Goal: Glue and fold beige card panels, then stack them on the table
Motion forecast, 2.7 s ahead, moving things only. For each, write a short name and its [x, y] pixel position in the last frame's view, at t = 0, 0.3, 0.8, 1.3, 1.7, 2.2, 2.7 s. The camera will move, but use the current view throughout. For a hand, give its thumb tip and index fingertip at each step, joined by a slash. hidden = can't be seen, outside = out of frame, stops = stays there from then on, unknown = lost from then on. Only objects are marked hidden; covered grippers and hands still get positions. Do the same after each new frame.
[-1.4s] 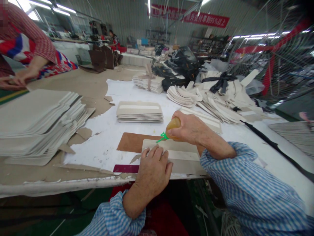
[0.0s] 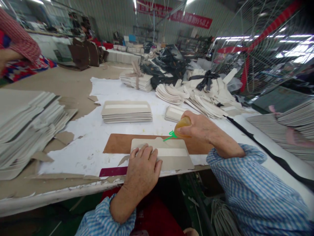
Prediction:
glue bottle with green nozzle: [183, 126] [199, 128] [212, 132] [224, 131] [267, 134] [254, 123] [244, 135]
right hand: [177, 130]/[183, 126] [192, 132]/[197, 129] [204, 134]/[208, 131] [223, 128]/[217, 127] [271, 130]/[268, 132] [253, 125]/[254, 127] [243, 139]/[251, 140]

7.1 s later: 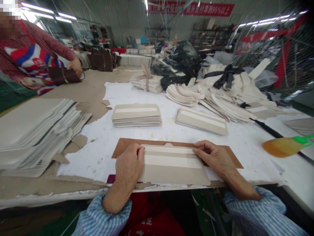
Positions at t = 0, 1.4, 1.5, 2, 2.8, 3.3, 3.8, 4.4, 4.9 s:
beige card panel with white stripe: [171, 165] [170, 163] [170, 162] [170, 162] [176, 162] [175, 161] [174, 159] [173, 162] [169, 161]
narrow cream strip: [169, 149] [169, 146] [169, 146] [169, 145] [176, 146] [174, 145] [173, 144] [171, 147] [169, 147]
left hand: [140, 149]/[141, 152] [142, 150]/[140, 148] [141, 150]/[140, 148] [141, 150]/[140, 149] [156, 157]/[157, 149] [158, 159]/[156, 151] [158, 158]/[155, 151] [159, 157]/[157, 152] [157, 155]/[154, 152]
right hand: [194, 150]/[194, 149] [193, 150]/[195, 148] [193, 150]/[195, 149] [193, 149]/[195, 150] [207, 153]/[198, 151] [203, 156]/[193, 152] [201, 155]/[192, 153] [196, 154]/[184, 149] [179, 153]/[178, 153]

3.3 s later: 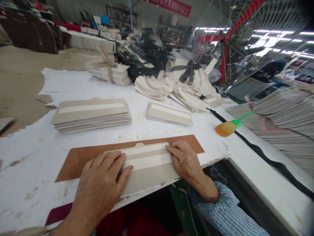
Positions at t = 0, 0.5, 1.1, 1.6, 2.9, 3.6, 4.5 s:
beige card panel with white stripe: [145, 166] [144, 164] [141, 170] [137, 169] [146, 186] [169, 111] [164, 109]
narrow cream strip: [143, 149] [142, 148] [138, 152] [137, 152] [141, 154] [169, 105] [163, 103]
left hand: [127, 166]/[125, 157] [128, 166]/[124, 157] [129, 164]/[126, 158] [126, 163]/[123, 158] [102, 175]/[94, 153] [127, 165]/[128, 151] [130, 167]/[133, 155]
right hand: [174, 150]/[165, 149] [172, 150]/[164, 149] [168, 151]/[156, 148] [151, 153]/[150, 152] unknown

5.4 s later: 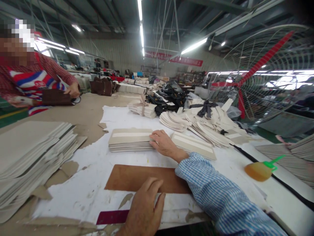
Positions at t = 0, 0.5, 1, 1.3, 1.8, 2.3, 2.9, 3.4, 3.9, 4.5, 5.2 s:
beige card panel with white stripe: [131, 135] [131, 135] [131, 135] [131, 135] [131, 135] [131, 135] [131, 135] [131, 135] [133, 134] [133, 135] [128, 143]
left hand: [160, 193]/[164, 182] [161, 196]/[166, 184] [162, 198]/[167, 188] [162, 198]/[168, 189] [162, 198]/[167, 189] [162, 199]/[168, 189] [162, 198]/[168, 189] [163, 200]/[168, 190] [162, 202]/[168, 192] [119, 153]/[115, 148] [100, 151]/[104, 148]
right hand: [150, 142]/[149, 139] [146, 144]/[146, 144] [151, 144]/[148, 138] [154, 143]/[151, 140] [155, 142]/[153, 141] [155, 140]/[153, 142] [153, 140]/[154, 142] [156, 132]/[155, 134] [149, 133]/[150, 130] [151, 135]/[151, 129] [151, 127]/[156, 124]

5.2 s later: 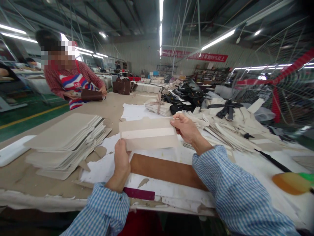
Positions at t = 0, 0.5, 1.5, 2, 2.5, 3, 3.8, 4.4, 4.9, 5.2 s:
glue bottle with green nozzle: [291, 183] [291, 183] [291, 183] [263, 179] [235, 174] [205, 170] [185, 160] [177, 158] [173, 153] [172, 152]
beige card panel with white stripe: [148, 134] [184, 176] [184, 179] [176, 177] [180, 180] [182, 181] stops
left hand: [124, 140]/[126, 138] [153, 174]/[152, 160] [187, 204]/[184, 187] [182, 202]/[184, 193] [193, 212]/[184, 187] [197, 215]/[185, 189] stops
right hand: [169, 122]/[173, 120] [204, 162]/[207, 162] [247, 178]/[254, 175] unknown

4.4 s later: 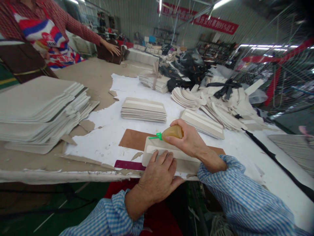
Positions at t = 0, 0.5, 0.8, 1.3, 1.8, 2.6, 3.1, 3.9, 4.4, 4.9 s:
glue bottle with green nozzle: [172, 133] [169, 128] [168, 128] [177, 128] [181, 129] [208, 134] [230, 140] [269, 148] [278, 146] [266, 144]
left hand: [184, 180]/[176, 162] [184, 179]/[176, 161] [184, 179]/[176, 161] [184, 179]/[176, 161] [183, 179]/[176, 161] [181, 177]/[176, 160] [180, 176]/[175, 160] [179, 173]/[175, 160] [175, 172]/[175, 159] [175, 173]/[174, 160]
right hand: [165, 137]/[170, 129] [164, 134]/[167, 127] [163, 132]/[166, 125] [172, 133]/[176, 127] [174, 133]/[177, 127] [198, 137]/[201, 132] [217, 142]/[220, 137] [272, 145]/[264, 144] [270, 143]/[276, 145] [261, 147]/[267, 151]

